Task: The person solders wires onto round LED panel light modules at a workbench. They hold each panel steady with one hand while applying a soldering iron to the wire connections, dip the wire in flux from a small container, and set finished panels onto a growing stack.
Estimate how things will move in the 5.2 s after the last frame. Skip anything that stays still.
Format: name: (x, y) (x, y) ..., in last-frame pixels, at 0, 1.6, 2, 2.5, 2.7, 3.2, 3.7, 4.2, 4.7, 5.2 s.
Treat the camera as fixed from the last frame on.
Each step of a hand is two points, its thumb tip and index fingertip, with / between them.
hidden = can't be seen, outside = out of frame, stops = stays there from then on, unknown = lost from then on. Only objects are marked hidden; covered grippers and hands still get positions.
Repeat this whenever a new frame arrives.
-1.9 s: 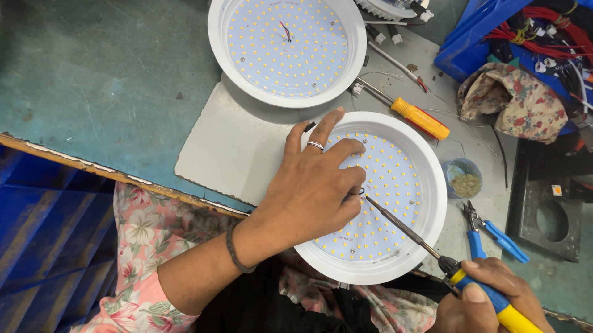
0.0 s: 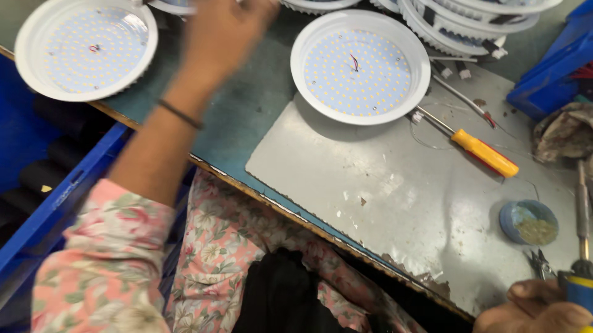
round white LED panel: (359, 67) (359, 67) (359, 67) (359, 67) (359, 67) (359, 67) (359, 67) (396, 220) (379, 218) (379, 221)
yellow and blue soldering iron: (582, 282) outside (578, 313) (571, 310) (570, 309) (569, 308) (571, 307) (500, 267) outside (574, 216)
floral cloth rag: (565, 135) (491, 78) (372, 189) (381, 190) (379, 189) (387, 197) (382, 53) (303, 27) stops
left hand: (291, 25)/(274, 29) (480, 65)/(442, 58) (393, 197)/(378, 197) (422, 213)/(421, 190) (411, 211)/(413, 196) (389, 194)/(410, 192) (365, 61)/(383, 41) (381, 213)/(394, 206) (398, 228)/(403, 228) (395, 214)/(381, 215)
right hand: (573, 310)/(556, 289) (549, 332)/(590, 328) (536, 325)/(572, 319) (526, 313)/(559, 317) (525, 310)/(558, 316) (520, 307)/(557, 315) (518, 301)/(559, 312) (452, 273)/(489, 269) (523, 282)/outside (483, 235)/(565, 215)

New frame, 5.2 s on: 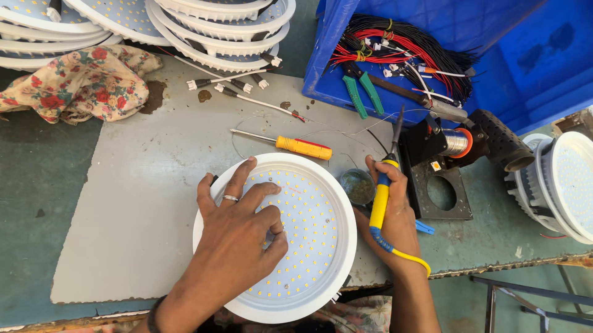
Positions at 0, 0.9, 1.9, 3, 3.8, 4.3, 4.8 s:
round white LED panel: (275, 237) (286, 232) (287, 229) stops
yellow and blue soldering iron: (389, 166) (416, 157) (368, 201) (373, 204) (440, 195) (397, 237) (398, 233)
small round blue flux container: (357, 187) (373, 178) (327, 224) (329, 225) (386, 180) stops
left hand: (280, 232)/(269, 239) (277, 232)/(274, 239) (280, 233)/(279, 229) (280, 230)/(278, 227) (282, 232)/(273, 232) (280, 227)/(279, 229) (275, 231)/(272, 230)
right hand: (350, 206)/(384, 168) (366, 191)/(408, 160) (317, 254)/(352, 216) (319, 255)/(358, 218) (368, 228)/(425, 203) (345, 275)/(389, 248) (367, 267)/(396, 240)

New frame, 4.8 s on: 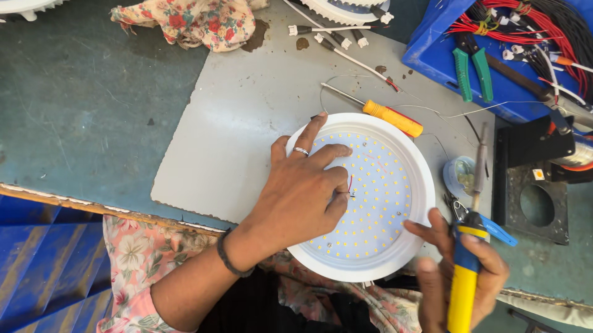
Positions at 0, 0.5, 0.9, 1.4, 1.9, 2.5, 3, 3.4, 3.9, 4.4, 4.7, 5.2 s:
round white LED panel: (354, 197) (356, 196) (356, 196) (355, 197) (355, 197) (355, 196) (355, 196) (355, 196) (354, 196) (354, 196) (351, 195) (339, 204)
yellow and blue soldering iron: (472, 232) (502, 258) (462, 258) (456, 261) (453, 261) (458, 266) (451, 263) (468, 268) (446, 263) (462, 266) (481, 225) (493, 218)
left hand: (338, 196)/(335, 194) (342, 192)/(335, 190) (342, 190)/(337, 187) (341, 192)/(339, 189) (342, 192)/(340, 185) (341, 194)/(340, 190) (341, 193)/(340, 188) (340, 193)/(340, 188) (341, 192)/(341, 186) (341, 193)/(340, 189) (329, 192)/(336, 181) (309, 290)/(302, 256)
right hand: (426, 257)/(468, 239) (529, 280)/(517, 254) (494, 273)/(476, 262) (483, 272)/(472, 257) (479, 270)/(468, 255) (483, 279)/(474, 256) (475, 274)/(469, 254) (496, 280)/(485, 258) (468, 279)/(462, 258) (489, 283)/(482, 260) (506, 256)/(495, 232) (485, 251)/(512, 225)

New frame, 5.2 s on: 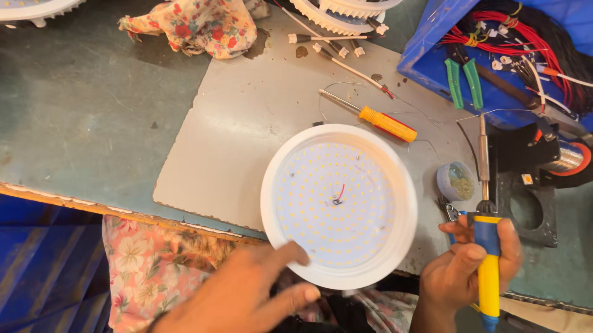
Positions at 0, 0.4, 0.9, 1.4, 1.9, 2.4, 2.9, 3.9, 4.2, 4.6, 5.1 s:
round white LED panel: (338, 206) (294, 184) (328, 200) (321, 201) (334, 188) (338, 187) stops
yellow and blue soldering iron: (486, 220) (464, 222) (423, 208) (533, 204) (521, 203) (440, 176) (437, 172) (439, 173) (442, 174) (437, 176) (434, 179)
small round blue flux container: (456, 181) (456, 181) (456, 181) (456, 181) (428, 216) (373, 196) (371, 190) (371, 189) (373, 189) (370, 189) (369, 194)
left hand: (308, 290)/(302, 257) (281, 121)/(300, 93) (317, 211)/(327, 211) (317, 206)/(310, 206) (325, 200)/(326, 200) (334, 196)/(333, 194) (332, 194)/(333, 189) stops
right hand: (479, 252)/(504, 227) (449, 248)/(469, 226) (392, 229)/(410, 215) (437, 209)/(503, 202) (399, 234)/(482, 209) (357, 223)/(409, 190) (355, 219)/(405, 185) (356, 218)/(405, 185) (358, 219)/(409, 185) (356, 219)/(406, 186) (354, 220)/(404, 191)

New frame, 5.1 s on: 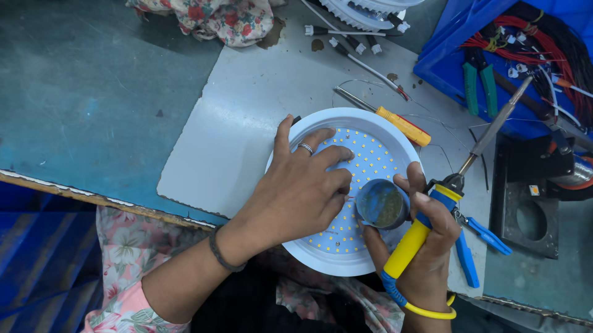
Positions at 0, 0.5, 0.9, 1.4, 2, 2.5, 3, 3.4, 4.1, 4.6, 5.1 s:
yellow and blue soldering iron: (447, 192) (554, 214) (560, 228) (490, 266) (455, 249) (450, 250) (458, 251) (451, 249) (452, 250) (463, 262) (446, 255)
small round blue flux container: (382, 204) (468, 202) (490, 191) stops
right hand: (359, 226)/(416, 203) (435, 212)/(519, 212) (501, 226)/(559, 219) (512, 267)/(511, 259) (482, 260)/(473, 252) (476, 262)/(474, 249) (483, 259)/(482, 253) (478, 261)/(475, 250) (478, 258)/(475, 252) (478, 275)/(478, 256) (468, 271)/(468, 257)

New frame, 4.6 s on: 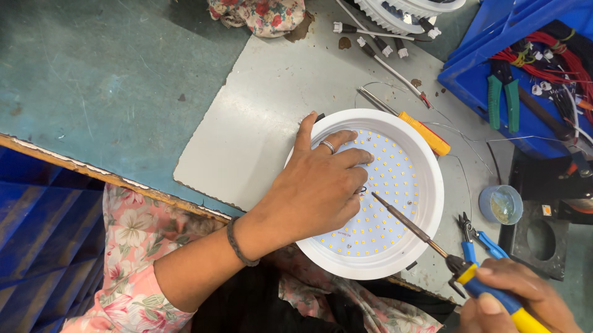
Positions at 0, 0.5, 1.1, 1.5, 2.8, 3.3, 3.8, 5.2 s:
round white LED panel: (363, 194) (363, 194) (363, 194) (364, 193) (271, 79) hidden hidden hidden
yellow and blue soldering iron: (467, 275) (452, 266) (464, 269) (463, 268) hidden (443, 302) (425, 306) (407, 261)
left hand: (353, 196)/(353, 185) (352, 196)/(352, 185) (352, 196)/(351, 189) (351, 195)/(351, 189) (137, 66)/(96, 1) unknown

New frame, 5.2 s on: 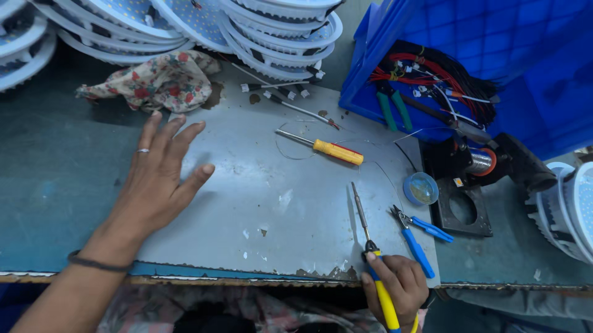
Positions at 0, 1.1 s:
yellow and blue soldering iron: (372, 254) (465, 272)
right hand: (365, 271)/(372, 253) (462, 291)/(473, 278)

